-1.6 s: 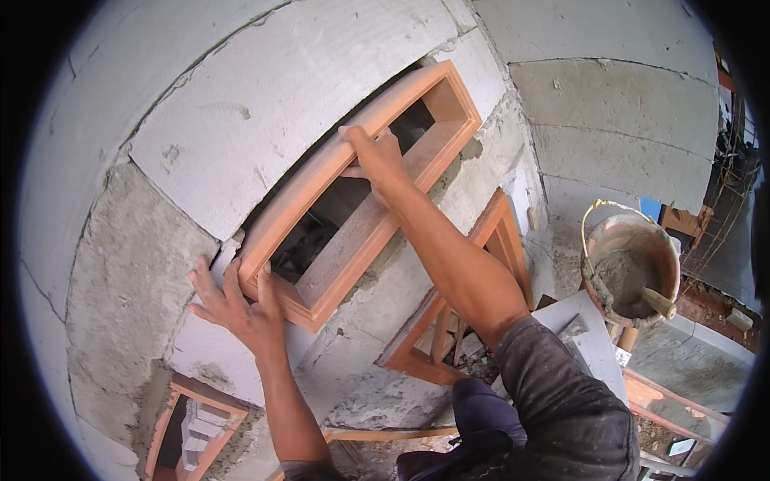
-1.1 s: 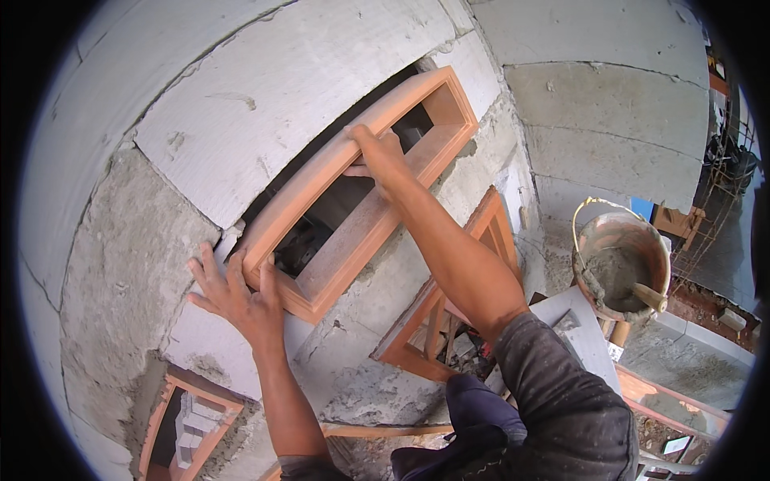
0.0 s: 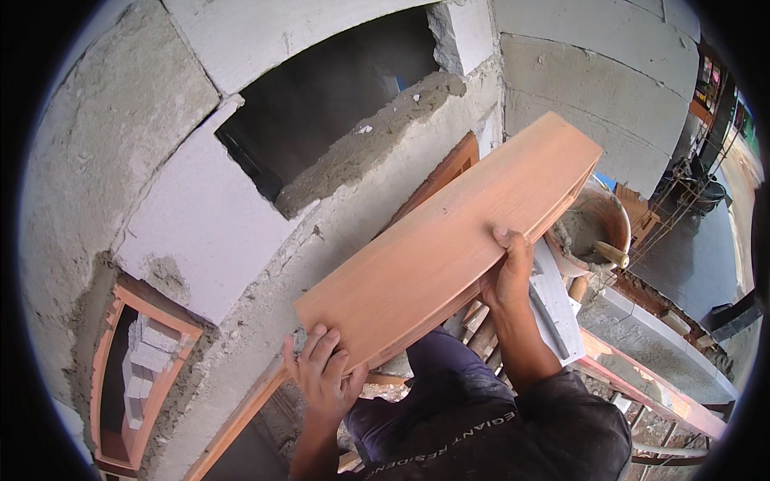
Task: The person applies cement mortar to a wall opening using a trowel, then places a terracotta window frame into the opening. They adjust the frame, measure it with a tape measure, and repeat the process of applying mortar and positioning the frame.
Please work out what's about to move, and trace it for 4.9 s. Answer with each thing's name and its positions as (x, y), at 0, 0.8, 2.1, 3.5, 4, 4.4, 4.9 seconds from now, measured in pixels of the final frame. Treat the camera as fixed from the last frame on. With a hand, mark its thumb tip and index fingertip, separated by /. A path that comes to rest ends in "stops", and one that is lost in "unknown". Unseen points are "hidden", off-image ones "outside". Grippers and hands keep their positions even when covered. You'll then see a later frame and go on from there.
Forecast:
terracotta rectangular window frame: (448, 247) (383, 358) (435, 352) stops
metal-handled hatchet: (544, 313) (544, 313) (494, 97) (473, 34) (458, 57) (464, 61) (491, 29)
left hand: (356, 357)/(345, 356) (343, 382)/(336, 378) (386, 379)/(379, 380) (395, 365)/(386, 370) stops
right hand: (506, 227)/(494, 211) (376, 380)/(365, 377) (522, 118)/(540, 111) (481, 47)/(511, 46) (470, 65)/(501, 61) (479, 71)/(507, 88) (487, 49)/(499, 61)

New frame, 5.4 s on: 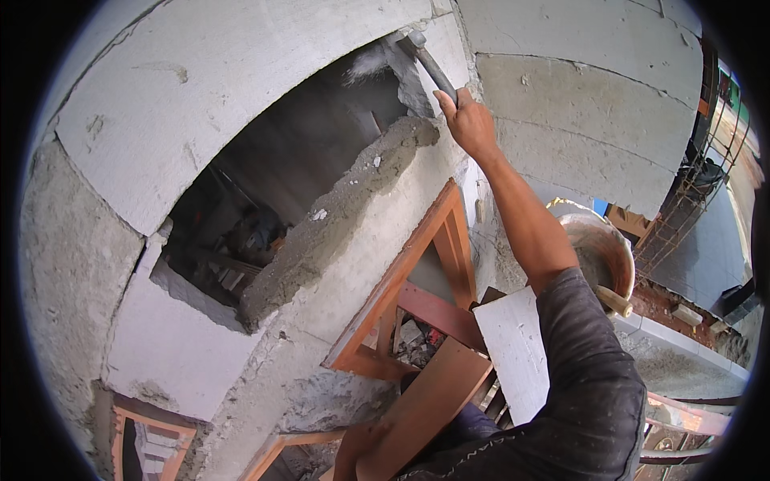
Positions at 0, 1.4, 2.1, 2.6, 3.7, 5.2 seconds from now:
terracotta rectangular window frame: (425, 411) (424, 411) (423, 414) (419, 417) (408, 420) (400, 433)
metal-handled hatchet: (436, 72) (422, 80) (433, 75) (425, 83) (377, 158) (234, 284)
right hand: (437, 96)/(460, 105) (424, 109)/(447, 119) (426, 104)/(447, 112) (433, 109)/(455, 115) (386, 196)/(393, 210) (251, 315)/(276, 328)

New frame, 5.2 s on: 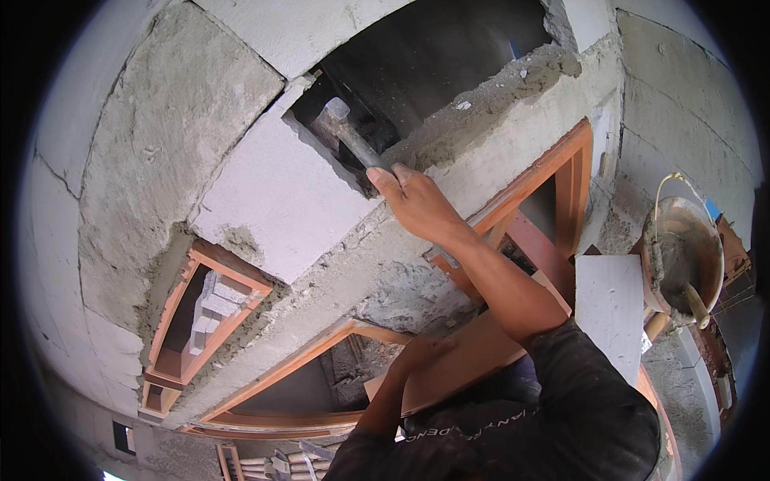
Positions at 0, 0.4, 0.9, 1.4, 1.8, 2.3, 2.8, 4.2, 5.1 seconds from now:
terracotta rectangular window frame: (463, 356) (469, 348) (473, 355) (474, 352) (477, 349) (470, 353) (451, 381) (335, 472) hidden
metal-handled hatchet: (362, 149) (405, 178) (610, 309) (620, 329) stops
wooden-handled trowel: (689, 295) (689, 295) (689, 295) (689, 295) (689, 295) (689, 295) hidden hidden (696, 275)
left hand: (452, 346)/(441, 350) (448, 343)/(435, 347) (439, 349)/(428, 356) (443, 347)/(436, 351) (440, 343)/(434, 346) (439, 347)/(432, 354) (434, 364)/(428, 368) (316, 480)/outside (404, 366)/(399, 358)
right hand: (375, 178)/(393, 202) (412, 209)/(432, 211) (609, 327)/(619, 330) (593, 340)/(598, 338) (542, 353)/(547, 352) (567, 198)/(569, 194) (522, 283)/(532, 268) (433, 393)/(442, 378) (689, 261)/(701, 259)

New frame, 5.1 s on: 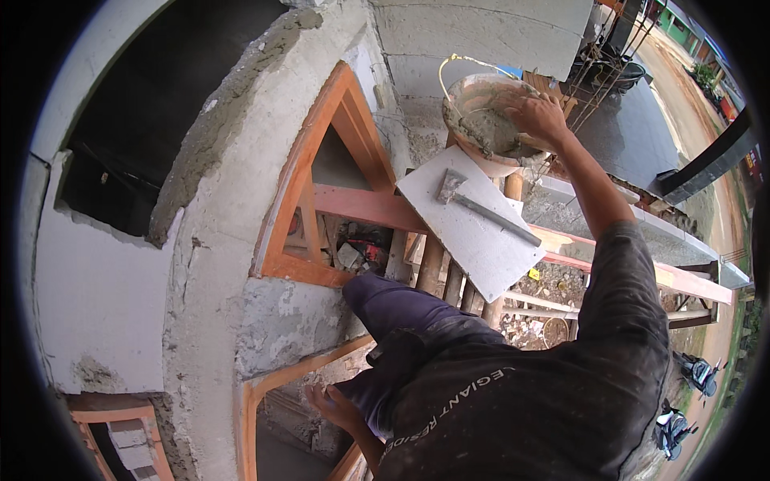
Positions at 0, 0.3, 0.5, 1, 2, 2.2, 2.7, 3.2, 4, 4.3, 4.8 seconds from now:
wooden-handled trowel: (520, 118) (514, 138) (535, 115) (387, 12) (272, 11) outside (522, 92) (517, 123) (519, 125) (514, 138) (515, 133)
left hand: (328, 388)/(319, 385) (330, 354)/(319, 351) (326, 324)/(315, 319) (346, 313)/(335, 307) (343, 349)/(337, 348) (342, 346)/(336, 345) (357, 307)/(352, 303) (361, 318)/(357, 315) (357, 321)/(352, 318) (351, 316)/(345, 313) (345, 333)/(341, 331)
right hand: (506, 114)/(517, 107) (523, 143)/(526, 138) (566, 121)/(561, 110) (443, 53)/(437, 28) (315, 15)/(319, 10) outside (549, 96)/(552, 91) (534, 128)/(534, 124) (535, 128)/(541, 123) (533, 133)/(540, 128) (527, 139)/(535, 133)

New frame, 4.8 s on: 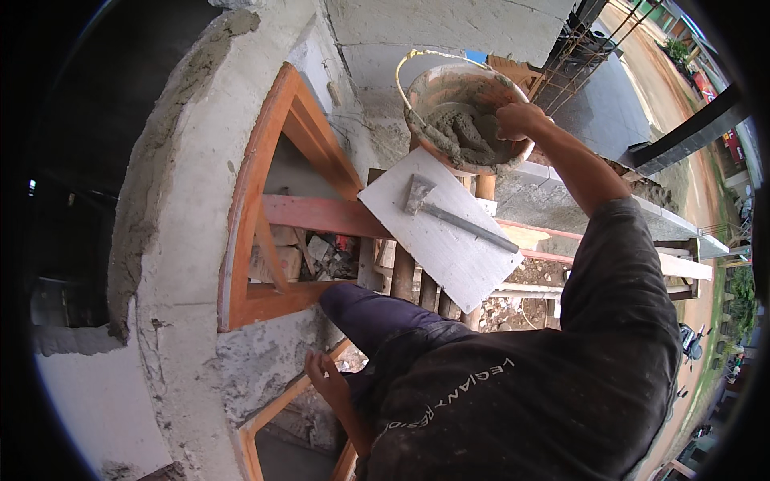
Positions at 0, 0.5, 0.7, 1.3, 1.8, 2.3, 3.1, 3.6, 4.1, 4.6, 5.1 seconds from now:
wooden-handled trowel: (488, 129) (489, 139) (495, 109) (498, 122) (486, 132) (454, 54) (187, 23) outside outside (492, 132) (509, 126)
left hand: (324, 357)/(319, 353) (328, 343)/(323, 338) (326, 345)/(322, 340) (321, 347)/(317, 343) (323, 344)/(318, 339) (335, 334)/(330, 330) (319, 369)/(312, 365) (326, 367)/(320, 365) (325, 359)/(319, 354) (318, 349)/(312, 344) (317, 346)/(314, 339)
right hand: (502, 135)/(511, 127) (506, 131)/(517, 140) (512, 119)/(522, 117) (511, 121)/(521, 117) (509, 133)/(517, 142) (496, 70)/(498, 64) (205, 31)/(223, 42) outside (375, 18)/(375, 3) (513, 138)/(520, 131) (534, 130)/(542, 139)

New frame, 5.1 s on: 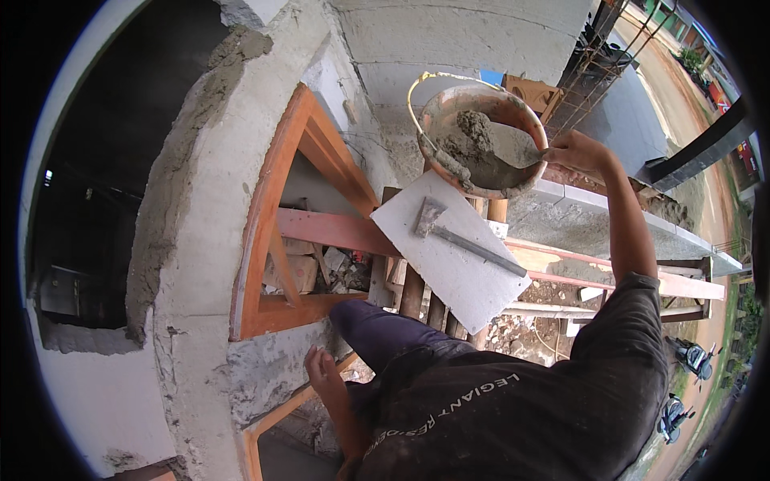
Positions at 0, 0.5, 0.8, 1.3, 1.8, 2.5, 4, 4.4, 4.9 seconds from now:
wooden-handled trowel: (522, 149) (349, 16) outside (260, 17) (238, 41) (500, 139) (228, 65) (223, 53) (201, 19)
left hand: (324, 357)/(323, 350) (130, 64)/(162, 73) (157, 48)/(201, 60) (162, 46)/(181, 66) (150, 51)/(173, 71) (152, 64)/(156, 85) (129, 92)/(171, 102) (123, 96)/(157, 107) (106, 116)/(121, 127)
right hand: (547, 154)/(555, 163) (400, 11)/(416, 16) outside outside (261, 9)/(295, 4) (523, 145)/(525, 136) (267, 27)/(279, 25) (246, 22)/(271, 19) outside

